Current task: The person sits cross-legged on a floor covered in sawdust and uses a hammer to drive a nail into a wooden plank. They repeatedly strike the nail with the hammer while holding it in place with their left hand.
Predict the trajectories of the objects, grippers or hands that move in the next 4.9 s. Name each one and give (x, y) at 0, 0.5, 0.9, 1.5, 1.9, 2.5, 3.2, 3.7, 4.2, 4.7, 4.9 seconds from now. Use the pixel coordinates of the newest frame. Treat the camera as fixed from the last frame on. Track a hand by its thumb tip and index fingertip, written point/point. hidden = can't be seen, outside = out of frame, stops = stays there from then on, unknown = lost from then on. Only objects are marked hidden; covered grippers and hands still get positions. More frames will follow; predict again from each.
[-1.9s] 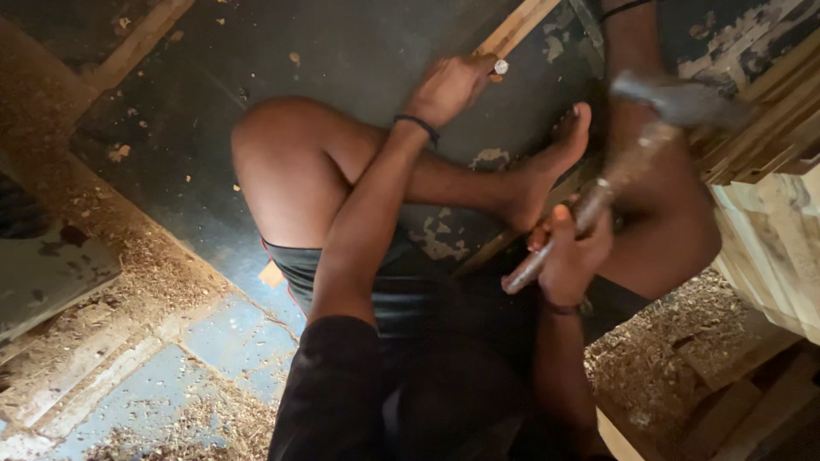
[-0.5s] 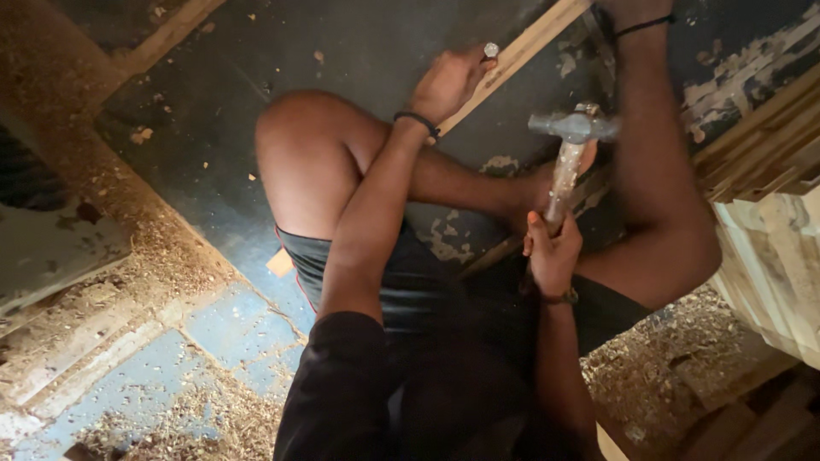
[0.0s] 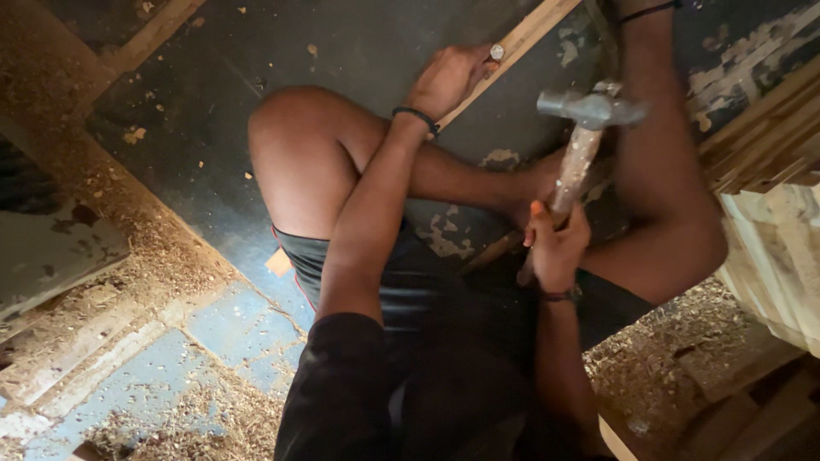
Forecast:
hammer with wooden handle: (574, 166) (752, 221) (577, 119) (723, 213) (757, 252) (625, 154) (749, 250) (576, 153) (698, 208) (545, 136) (545, 122)
metal chisel with round nail-like head: (493, 55) (490, 64) (490, 61) (486, 61) (491, 65) (483, 53) (491, 70) (484, 56) (484, 69) (489, 79) (486, 68)
left hand: (485, 62)/(493, 53) (487, 70)/(494, 61) (481, 67)/(488, 65) (489, 68)/(486, 63) (493, 70)/(487, 67) (479, 66)/(486, 60) (483, 74)/(489, 67) (481, 68)/(486, 59) (485, 74)/(486, 70) (481, 85)/(487, 74) (479, 82)/(486, 70)
right hand: (536, 201)/(542, 201) (681, 190)/(687, 179) (551, 165)/(565, 176) (656, 209)/(657, 198) (704, 238)/(739, 218) (566, 188)/(570, 195) (760, 260)/(741, 213) (537, 183)/(547, 185) (605, 209)/(605, 200) (530, 170)/(542, 174) (515, 174)/(526, 176)

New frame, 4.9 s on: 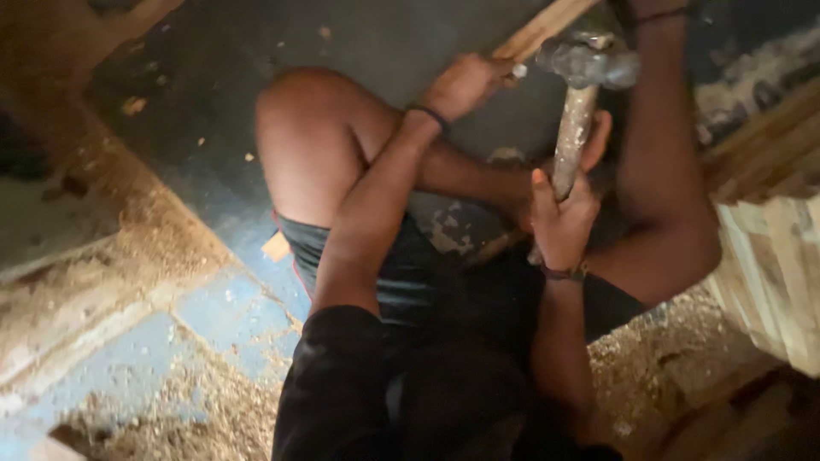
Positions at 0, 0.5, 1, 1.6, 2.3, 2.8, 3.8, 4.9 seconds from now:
hammer with wooden handle: (574, 131) (762, 279) (553, 141) (696, 188) (650, 164) (560, 176) (507, 190) (515, 194)
metal chisel with round nail-like head: (515, 72) (513, 70) (512, 77) (507, 61) (514, 70) (484, 5) (498, 47) (497, 61)
left hand: (507, 84)/(515, 73) (508, 76)/(510, 70) (504, 79)/(512, 75) (503, 70)/(510, 58) (504, 75)/(516, 61) (497, 29)/(498, 18) (501, 60)/(502, 44) (498, 65)/(497, 52)
right hand: (538, 179)/(548, 182) (672, 245)/(675, 232) (545, 178)/(555, 173) (614, 207)/(610, 212) (575, 194)/(581, 191) (527, 198)/(529, 203) (507, 186)/(487, 191) (494, 229)/(493, 222)

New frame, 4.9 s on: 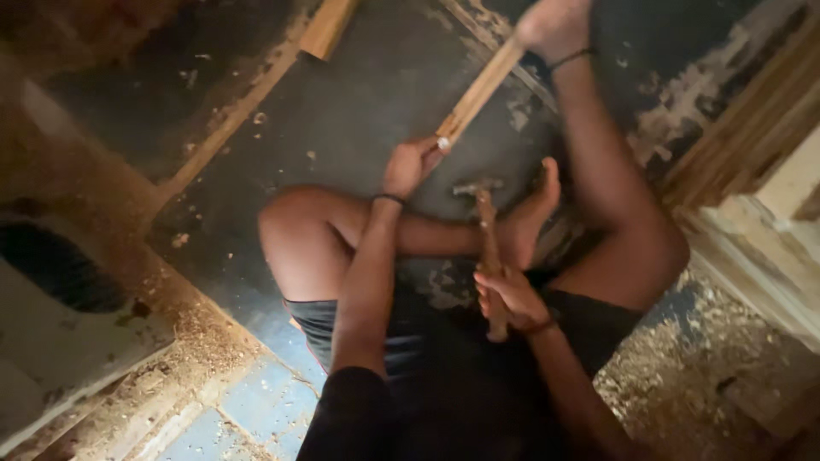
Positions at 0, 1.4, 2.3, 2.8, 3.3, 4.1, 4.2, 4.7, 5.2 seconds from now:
hammer with wooden handle: (489, 243) (552, 203) (555, 176) (522, 181) (616, 198) (521, 195) (540, 196) (532, 175) (564, 185)
metal chisel with round nail-like head: (442, 145) (442, 129) (457, 136) (448, 133) (450, 134) (453, 137) (455, 138) stops
left hand: (443, 147)/(441, 139) (448, 135)/(445, 128) (453, 144)/(456, 132) (452, 140)/(452, 130) (453, 140)/(454, 128) (460, 143)/(459, 133) (461, 144)/(459, 135) stops
right hand: (478, 277)/(479, 272) (517, 226)/(525, 221) (515, 190)/(532, 181) (500, 207)/(508, 197) (562, 200)/(558, 207) (500, 217)/(510, 216) (511, 216)/(519, 214) (513, 192)/(532, 178) (527, 209)/(533, 205)

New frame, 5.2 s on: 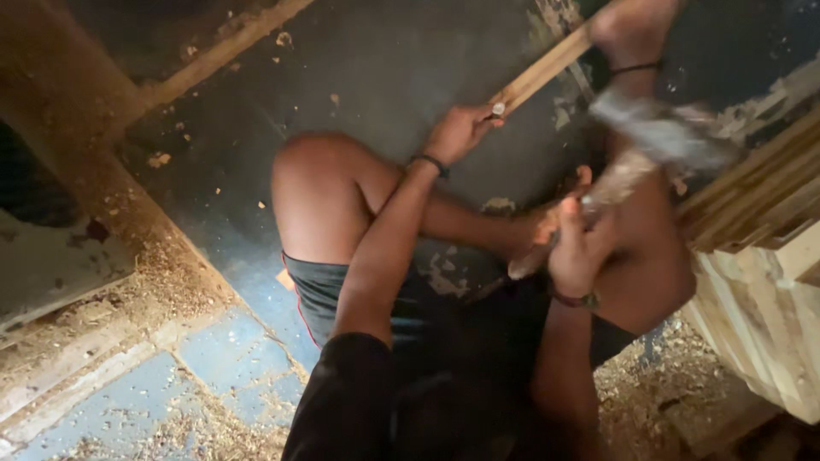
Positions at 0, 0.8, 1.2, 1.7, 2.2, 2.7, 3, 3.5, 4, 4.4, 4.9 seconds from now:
hammer with wooden handle: (615, 182) (543, 156) (628, 184) (524, 168) (571, 186) (600, 178) (668, 188) (525, 169) (616, 197) (547, 164) (611, 189)
metal chisel with round nail-like head: (496, 111) (496, 114) (489, 108) (485, 105) (471, 98) (473, 99) (478, 104) (485, 109) (479, 101) (489, 112) (480, 113)
left hand: (493, 119)/(501, 107) (496, 123)/(498, 114) (492, 117)/(495, 106) (481, 121)/(484, 117) (476, 103)/(478, 96) (482, 106)/(477, 98) (481, 111)/(479, 101) (475, 121)/(481, 106) (480, 110)/(483, 100) (481, 120)/(486, 114) (481, 122)/(487, 112)
right hand: (571, 199)/(573, 196) (529, 184)/(551, 177) (586, 204)/(586, 197) (519, 188)/(538, 183) (547, 202)/(547, 204) (567, 202)/(568, 195) (609, 202)/(611, 193) (510, 191)/(525, 187) (572, 215)/(577, 199) (539, 191)/(544, 188) (572, 211)/(571, 205)

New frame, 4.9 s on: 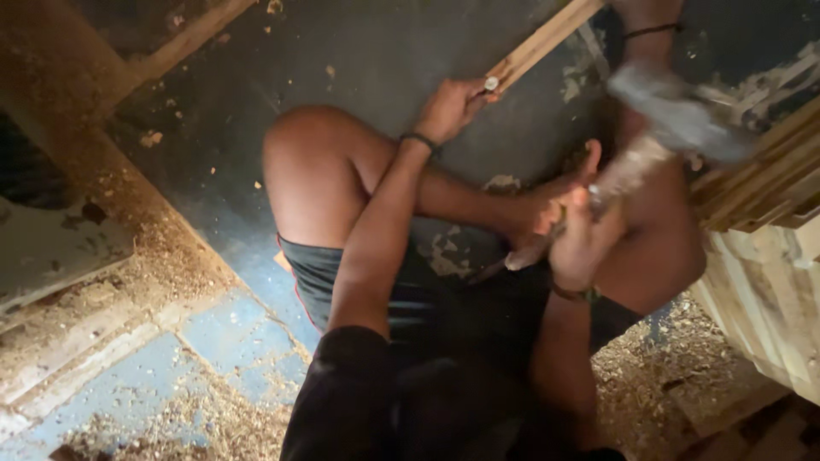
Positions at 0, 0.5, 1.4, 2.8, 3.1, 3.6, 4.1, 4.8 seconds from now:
hammer with wooden handle: (625, 173) (741, 207) (751, 238) (631, 160) (582, 155) (748, 260) (538, 140) (693, 173)
metal chisel with round nail-like head: (488, 86) (494, 89) (489, 81) (483, 83) (483, 79) (478, 83) (488, 88) (474, 76)
left hand: (488, 95)/(495, 85) (491, 97)/(494, 88) (487, 93)/(490, 87) (473, 97)/(481, 91) (482, 81)/(486, 90) (480, 92)/(481, 81) (484, 93)/(486, 85) (477, 82)/(479, 72)
right hand: (581, 196)/(580, 189) (655, 200)/(679, 175) (700, 223)/(697, 208) (572, 176)/(589, 168) (554, 181)/(559, 174) (726, 264)/(708, 225) (530, 160)/(543, 148) (644, 191)/(621, 195)

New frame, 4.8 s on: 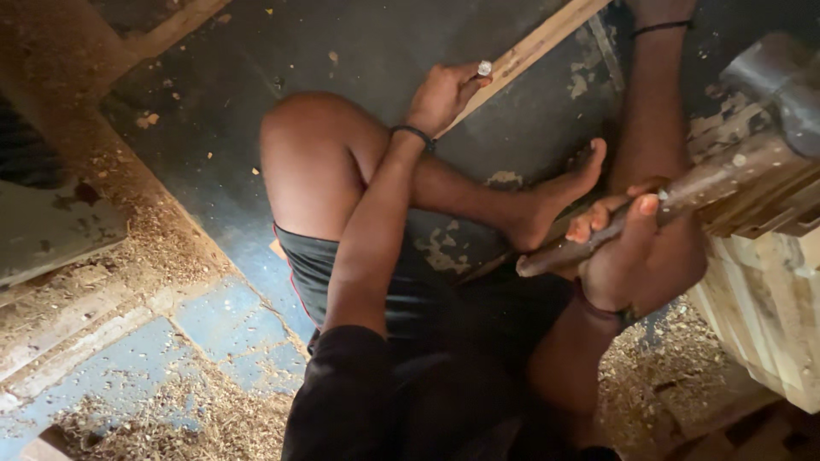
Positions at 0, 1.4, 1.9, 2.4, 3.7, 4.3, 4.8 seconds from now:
hammer with wooden handle: (705, 182) (515, 208) (510, 225) (510, 240) (512, 221) (591, 204) (562, 194)
metal chisel with round nail-like head: (482, 72) (470, 71) (426, 189) (444, 228) (487, 63) (491, 53) (493, 52)
left hand: (485, 78)/(487, 68) (475, 80)/(480, 74) (448, 190)/(438, 190) (443, 226)/(449, 220) (498, 74)/(500, 64) (500, 65)/(498, 58) (502, 65)/(496, 57)
right hand: (654, 199)/(629, 201) (513, 187)/(504, 198) (517, 193)/(507, 201) (510, 220)/(504, 222) (494, 255)/(486, 248) (542, 268)/(541, 259) (521, 250)/(524, 246)

